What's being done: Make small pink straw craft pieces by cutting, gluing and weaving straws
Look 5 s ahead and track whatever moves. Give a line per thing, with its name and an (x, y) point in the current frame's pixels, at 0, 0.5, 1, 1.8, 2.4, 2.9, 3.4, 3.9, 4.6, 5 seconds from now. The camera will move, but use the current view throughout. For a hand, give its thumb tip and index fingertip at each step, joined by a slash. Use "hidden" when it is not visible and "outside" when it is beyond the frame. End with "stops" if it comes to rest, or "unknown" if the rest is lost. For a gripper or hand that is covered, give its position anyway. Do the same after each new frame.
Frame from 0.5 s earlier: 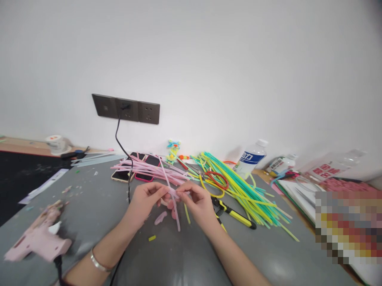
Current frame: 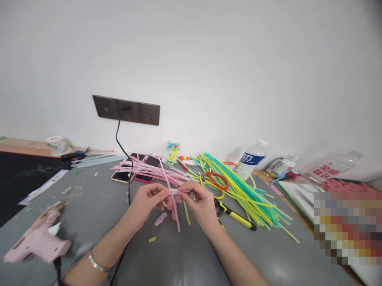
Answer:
left hand: (172, 190)/(169, 199) (177, 199)/(171, 204) (176, 201)/(173, 205) (175, 193)/(166, 201) (174, 191)/(165, 199) (176, 190)/(169, 197) (174, 190)/(167, 200) (175, 193)/(168, 202) (178, 195)/(172, 205) (173, 191)/(169, 200)
right hand: (179, 192)/(179, 192) (174, 197)/(174, 197) (174, 196)/(174, 195) (175, 196)/(175, 202) (172, 198)/(170, 206) (178, 194)/(174, 200) (178, 193)/(174, 193) (180, 194)/(179, 201) (178, 196)/(178, 202) (179, 197)/(173, 199)

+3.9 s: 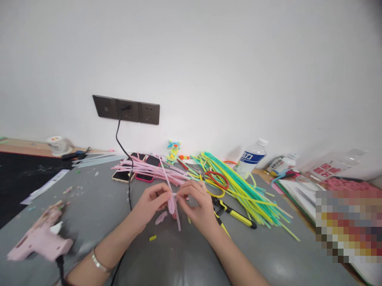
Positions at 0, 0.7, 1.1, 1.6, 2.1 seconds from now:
left hand: (175, 192)/(168, 201) (178, 194)/(172, 204) (173, 189)/(169, 199) (173, 188)/(169, 197) (175, 190)/(171, 191)
right hand: (180, 193)/(179, 199) (179, 194)/(178, 201) (179, 196)/(173, 198) (173, 197)/(173, 199) (174, 194)/(171, 195)

